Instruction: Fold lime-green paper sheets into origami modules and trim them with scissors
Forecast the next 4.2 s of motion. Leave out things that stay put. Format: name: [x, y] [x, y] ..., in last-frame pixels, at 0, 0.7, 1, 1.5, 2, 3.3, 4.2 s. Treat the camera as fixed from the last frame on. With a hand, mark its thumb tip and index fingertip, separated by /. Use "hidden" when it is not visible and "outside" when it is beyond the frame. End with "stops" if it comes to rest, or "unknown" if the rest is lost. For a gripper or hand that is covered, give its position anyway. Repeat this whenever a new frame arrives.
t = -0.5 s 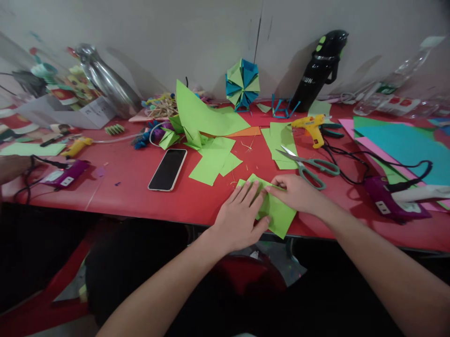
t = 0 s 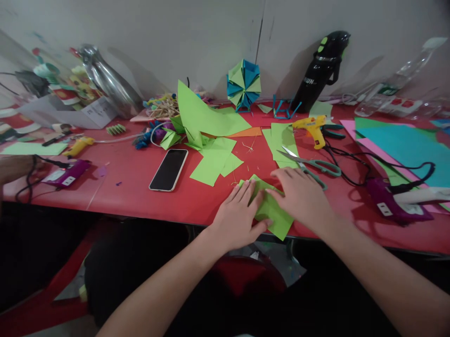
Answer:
creased lime-green origami paper: [269, 206] [260, 205] [261, 203] [260, 203] [261, 202] [271, 204] [274, 204]
left hand: [273, 223]/[264, 190] [260, 217]/[251, 186] [244, 200]/[249, 185] [236, 196]/[245, 178] [241, 208]/[250, 186] [247, 205]/[256, 197] [248, 205]/[257, 197]
right hand: [270, 188]/[272, 182] [272, 209]/[258, 192] [273, 209]/[258, 192] [273, 208]/[257, 192] [273, 208]/[258, 193] [293, 220]/[280, 198] [292, 198]/[285, 191]

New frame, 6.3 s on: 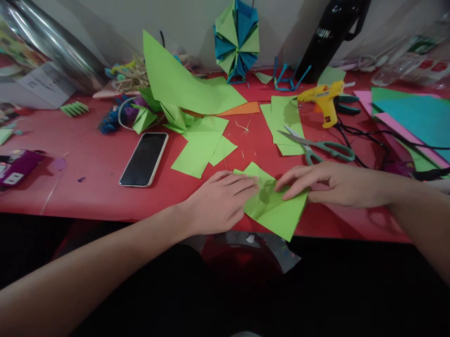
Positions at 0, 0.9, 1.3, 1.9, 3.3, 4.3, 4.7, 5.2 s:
creased lime-green origami paper: [274, 202] [271, 199] [270, 201] [270, 202] [261, 193] [275, 150] [259, 166] [254, 166]
left hand: [245, 204]/[261, 190] [254, 211]/[259, 189] [257, 219]/[259, 191] [264, 228]/[260, 193] [226, 202]/[257, 179] [245, 171]/[242, 155] [238, 169]/[227, 155] [242, 173]/[243, 170]
right hand: [302, 198]/[284, 200] [266, 187]/[267, 187] [280, 193]/[273, 188] [278, 220]/[267, 194] [295, 221]/[280, 221] [314, 149]/[307, 142] [287, 162]/[294, 156] [278, 172]/[274, 171]

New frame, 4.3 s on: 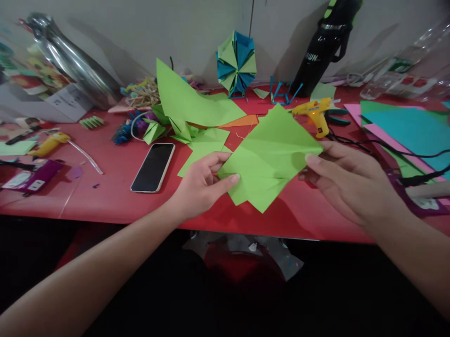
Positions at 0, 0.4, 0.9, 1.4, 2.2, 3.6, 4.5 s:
creased lime-green origami paper: [270, 159] [257, 174] [253, 173] [251, 166] [250, 169] [259, 210] [265, 192]
left hand: [245, 177]/[241, 163] [238, 175]/[229, 163] [242, 180]/[243, 176] [251, 177]/[240, 169] [250, 184]/[228, 171] [255, 194]/[248, 201] [254, 184]/[251, 178]
right hand: [303, 158]/[298, 152] [282, 169]/[288, 164] [274, 179]/[270, 178] [262, 193]/[257, 189] [268, 177]/[266, 174] [268, 186]/[270, 182] [270, 186]/[262, 185]

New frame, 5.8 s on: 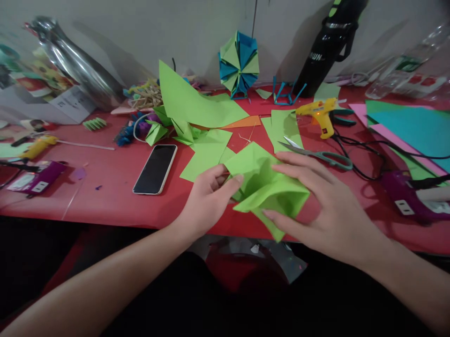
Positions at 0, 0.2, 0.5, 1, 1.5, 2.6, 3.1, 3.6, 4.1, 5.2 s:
creased lime-green origami paper: [266, 187] [268, 190] [267, 188] [277, 201] [270, 210] [266, 209] [260, 195] [251, 184] [258, 182] [260, 191]
left hand: [248, 173]/[246, 176] [279, 210]/[269, 172] [257, 198]/[245, 160] [263, 189]/[256, 173] [264, 210]/[269, 177] [260, 185]/[265, 180] [241, 175]/[248, 159] [239, 171]/[239, 166] [242, 178]/[238, 168] [250, 190]/[252, 179]
right hand: [267, 208]/[270, 171] [277, 192]/[269, 175] [280, 189]/[271, 173] [286, 185]/[279, 189] [273, 203]/[272, 207] [273, 193]/[268, 196] [270, 203]/[253, 184] [258, 219]/[247, 179] [269, 190]/[264, 183] [300, 168]/[303, 158]

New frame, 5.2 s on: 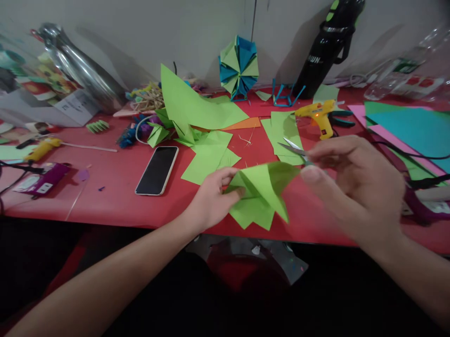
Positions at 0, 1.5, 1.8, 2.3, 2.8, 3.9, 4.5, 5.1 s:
creased lime-green origami paper: [260, 192] [266, 194] [264, 193] [265, 193] [265, 194] [268, 192] [272, 198] [269, 197]
left hand: [250, 191]/[252, 180] [238, 196]/[244, 199] [240, 201]/[244, 203] [242, 207]/[247, 199] [242, 206]/[245, 199] [251, 203]/[246, 194] [248, 202]/[250, 190] [248, 201]/[248, 190]
right hand: [299, 169]/[302, 159] [252, 198]/[265, 204] [251, 199]/[258, 200] [256, 203]/[255, 204] [256, 197]/[266, 203] [256, 187]/[271, 198] [271, 176]/[273, 176] [271, 187]/[266, 171]

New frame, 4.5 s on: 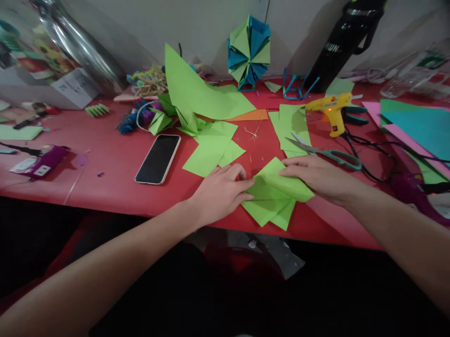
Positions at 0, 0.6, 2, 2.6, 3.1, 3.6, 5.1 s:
left hand: [250, 196]/[253, 183] [250, 195]/[251, 184] [250, 197]/[251, 178] [250, 196]/[252, 178] [251, 194]/[249, 187] [257, 212]/[254, 208] [258, 213]/[264, 190]
right hand: [276, 171]/[278, 171] [276, 182]/[271, 165] [268, 200]/[274, 195] [277, 211]/[290, 217] [280, 212]/[289, 218] [279, 213]/[290, 219] [277, 218]/[283, 212]

